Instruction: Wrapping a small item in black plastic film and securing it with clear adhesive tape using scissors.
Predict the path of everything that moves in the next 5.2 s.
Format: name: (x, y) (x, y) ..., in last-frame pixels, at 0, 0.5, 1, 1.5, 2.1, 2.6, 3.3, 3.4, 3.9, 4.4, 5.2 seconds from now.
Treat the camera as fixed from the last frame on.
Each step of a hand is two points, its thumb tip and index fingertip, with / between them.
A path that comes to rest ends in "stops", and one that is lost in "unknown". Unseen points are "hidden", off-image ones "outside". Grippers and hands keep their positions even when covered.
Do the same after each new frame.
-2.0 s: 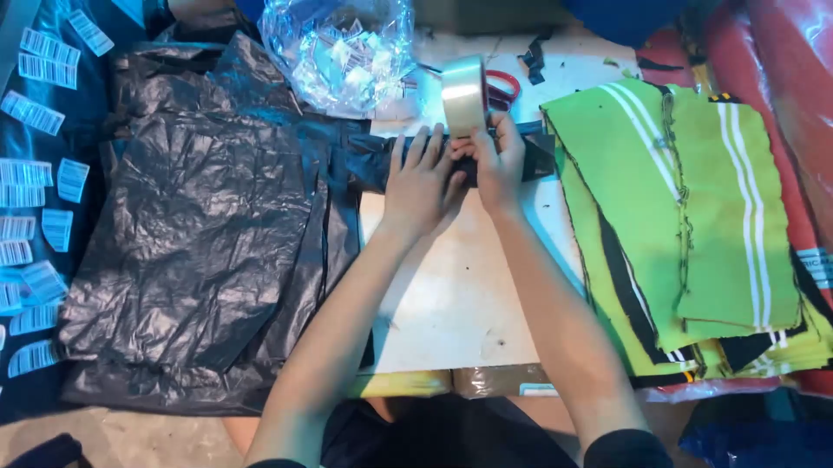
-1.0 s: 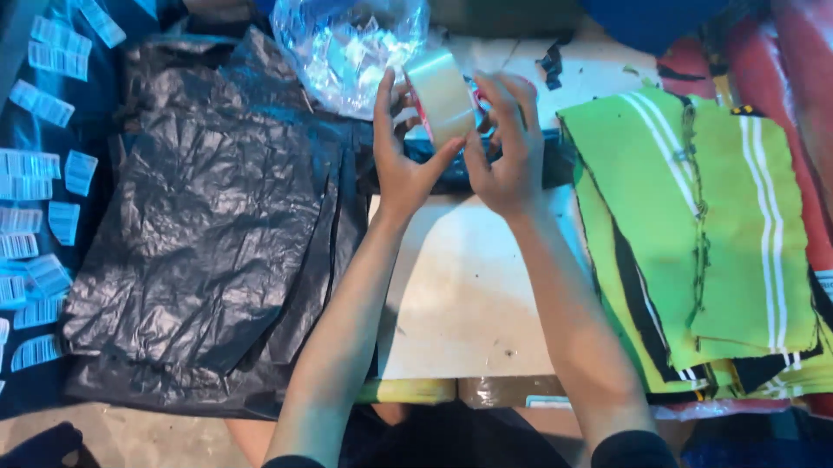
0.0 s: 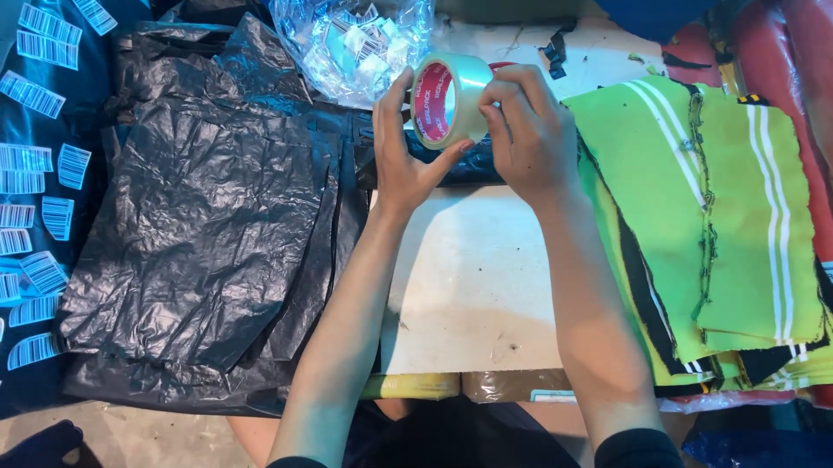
clear tape roll: (450, 100) (449, 100) (451, 105) (465, 109) (457, 101) (469, 112) (471, 132) (479, 142) (494, 143) (489, 150) (475, 123)
left hand: (467, 145)/(408, 77) (465, 143)/(410, 76) (470, 145)/(420, 81) (483, 152)/(442, 76) (475, 137)/(413, 75) (495, 151)/(440, 64) (496, 119)/(456, 92) (488, 113)/(464, 107) (510, 144)/(497, 93) (500, 132)/(509, 98) (487, 120)/(493, 78)
right hand: (490, 99)/(487, 100) (479, 105)/(479, 86) (491, 102)/(492, 106) (502, 113)/(505, 116) (493, 93)/(489, 89) (509, 92)/(502, 99) (520, 102)/(505, 108) (521, 96)/(515, 104) (526, 85)/(523, 84) (523, 86)/(520, 86) (485, 114)/(485, 79)

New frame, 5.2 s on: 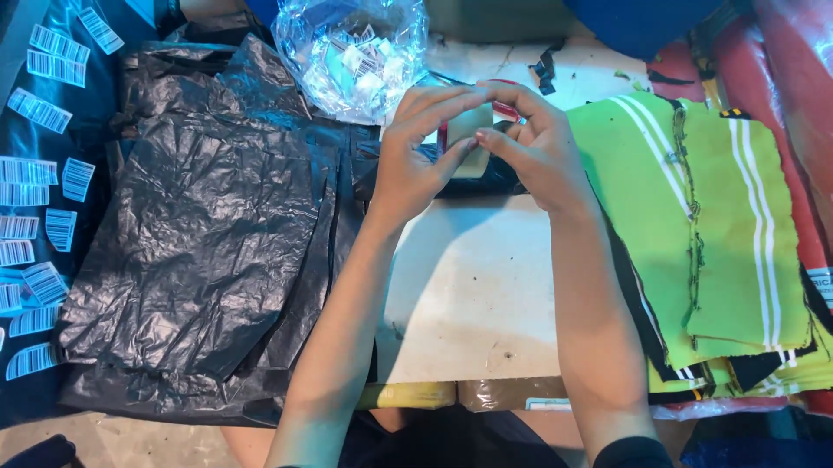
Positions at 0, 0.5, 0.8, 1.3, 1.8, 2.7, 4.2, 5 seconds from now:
clear tape roll: (466, 138) (459, 147) (458, 148) (459, 147) (453, 149) (449, 146) (451, 152) (450, 154)
red-handled scissors: (495, 91) (495, 91) (495, 91) (495, 91) (495, 91) (478, 96) (513, 142) (512, 144)
left hand: (478, 135)/(482, 96) (473, 138)/(478, 108) (474, 139)/(476, 110) (474, 142)/(476, 110) (470, 136)/(471, 108) (463, 139)/(462, 101) (451, 158)/(465, 111) (452, 159)/(463, 111)
right hand: (476, 129)/(475, 96) (472, 134)/(468, 113) (469, 136)/(466, 116) (470, 138)/(464, 102) (466, 134)/(466, 119) (496, 108)/(491, 93) (511, 157)/(504, 119) (511, 155)/(502, 120)

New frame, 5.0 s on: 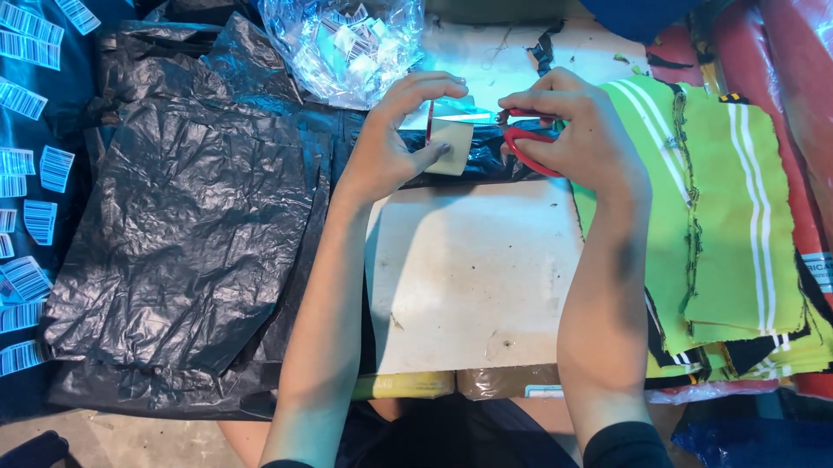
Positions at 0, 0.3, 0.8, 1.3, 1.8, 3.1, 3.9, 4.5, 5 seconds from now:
clear tape roll: (449, 139) (450, 140) (451, 140) (448, 138) (452, 137) (494, 51) stops
red-handled scissors: (513, 129) (514, 129) (513, 126) (511, 123) (481, 110) (502, 43) stops
left hand: (450, 145)/(463, 94) (449, 146)/(466, 97) (450, 147)/(467, 100) (447, 144)/(463, 94) (466, 142)/(457, 71) (447, 121)/(446, 71) (425, 106)/(434, 84) (401, 137)/(422, 119) (392, 141)/(411, 120)
right hand: (510, 141)/(501, 104) (514, 139)/(503, 101) (517, 137)/(506, 103) (521, 135)/(509, 107) (460, 116)/(474, 98) (462, 105)/(466, 106) (451, 108)/(450, 110) (445, 119)/(443, 127) (437, 127)/(436, 135)

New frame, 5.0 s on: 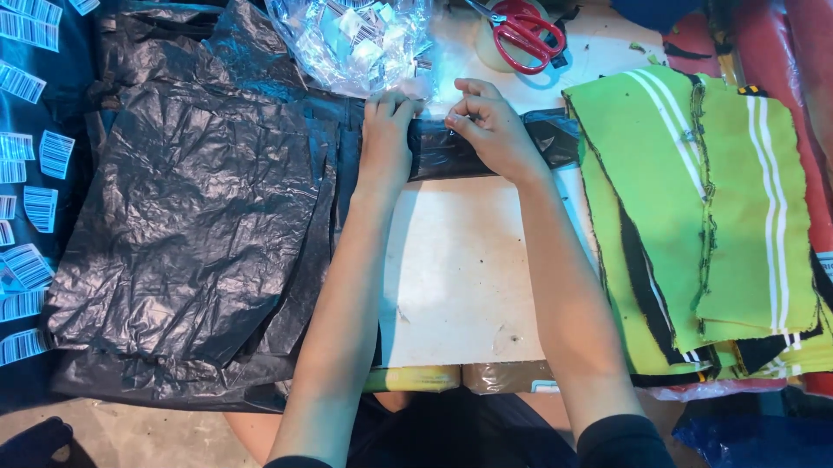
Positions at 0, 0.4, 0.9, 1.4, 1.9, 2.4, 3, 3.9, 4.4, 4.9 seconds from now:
left hand: (399, 131)/(420, 108) (404, 128)/(421, 106) (399, 114)/(419, 97) (432, 128)/(417, 96) (430, 128)/(419, 99) (419, 117)/(417, 107) (416, 113)/(416, 104) (439, 134)/(426, 106) (425, 143)/(432, 114) (436, 142)/(434, 117)
right hand: (447, 116)/(445, 124) (444, 119)/(443, 126) (442, 122)/(443, 129) (443, 124)/(445, 125) (446, 125)/(460, 94) (448, 116)/(458, 106) (431, 114)/(454, 106) (444, 131)/(448, 108) (443, 145)/(446, 116) (548, 66)/(544, 62)

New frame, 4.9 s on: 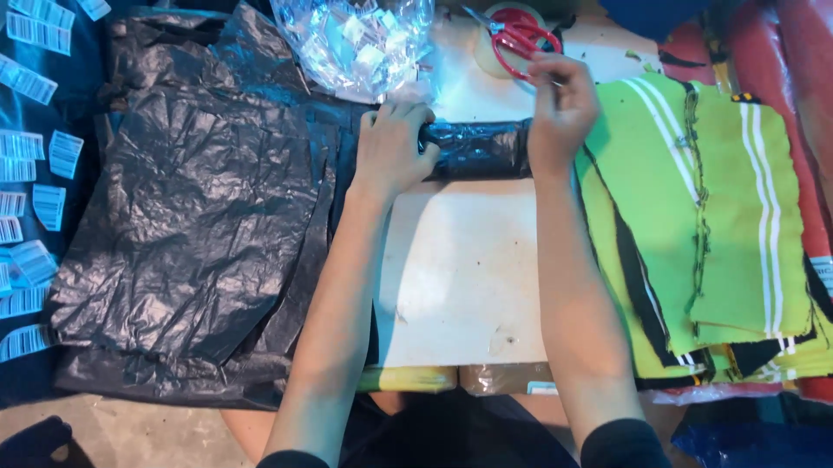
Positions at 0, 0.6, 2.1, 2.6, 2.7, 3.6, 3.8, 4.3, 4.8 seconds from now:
small package wrapped in black plastic: (465, 149) (469, 158) (459, 86) (465, 93) (466, 97) (465, 103) (477, 104) (468, 174) (462, 177)
left hand: (432, 144)/(430, 120) (458, 160)/(448, 153) (404, 96)/(394, 95) (401, 112)/(386, 80) (400, 141)/(394, 71) (456, 121)/(431, 75) (420, 109)/(394, 64) (434, 105)/(439, 107) (420, 102)/(424, 105)
right hand: (540, 70)/(536, 65) (613, 86)/(617, 78) (528, 81)/(504, 65) (510, 103)/(511, 90) (514, 100)/(522, 73) (510, 112)/(510, 68) (527, 90)/(536, 86) (454, 122)/(472, 102) (478, 109)/(464, 111)

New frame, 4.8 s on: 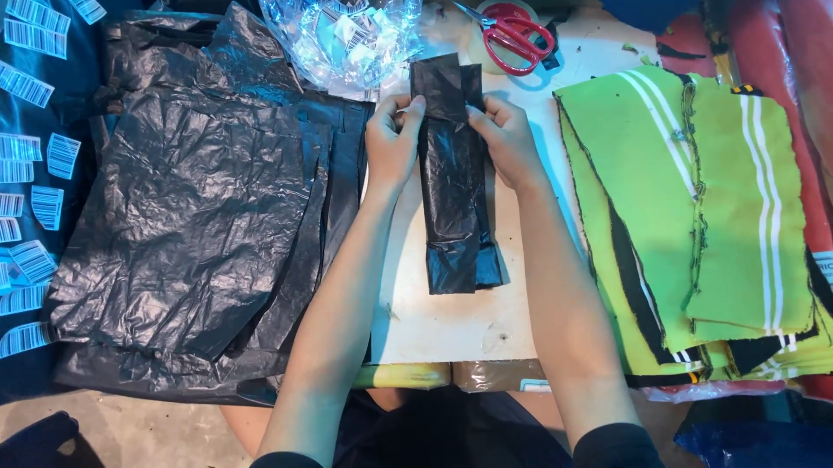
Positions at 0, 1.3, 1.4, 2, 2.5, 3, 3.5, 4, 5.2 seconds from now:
small package wrapped in black plastic: (457, 174) (457, 181) (458, 183) (458, 188) stops
left hand: (414, 100)/(419, 102) (466, 122)/(466, 115) (465, 121)/(467, 118) (454, 115)/(462, 115) (452, 119)/(455, 114) (463, 127)/(470, 122) (470, 145)/(470, 126) (472, 150)/(469, 133) (469, 141)/(469, 132)
right hand: (472, 106)/(458, 108) (479, 104)/(487, 90) (476, 104)/(485, 90) (465, 99)/(478, 96) (471, 99)/(477, 99) (472, 99)/(476, 97) (470, 99)/(476, 98) (472, 107)/(476, 104) (479, 123)/(475, 105)

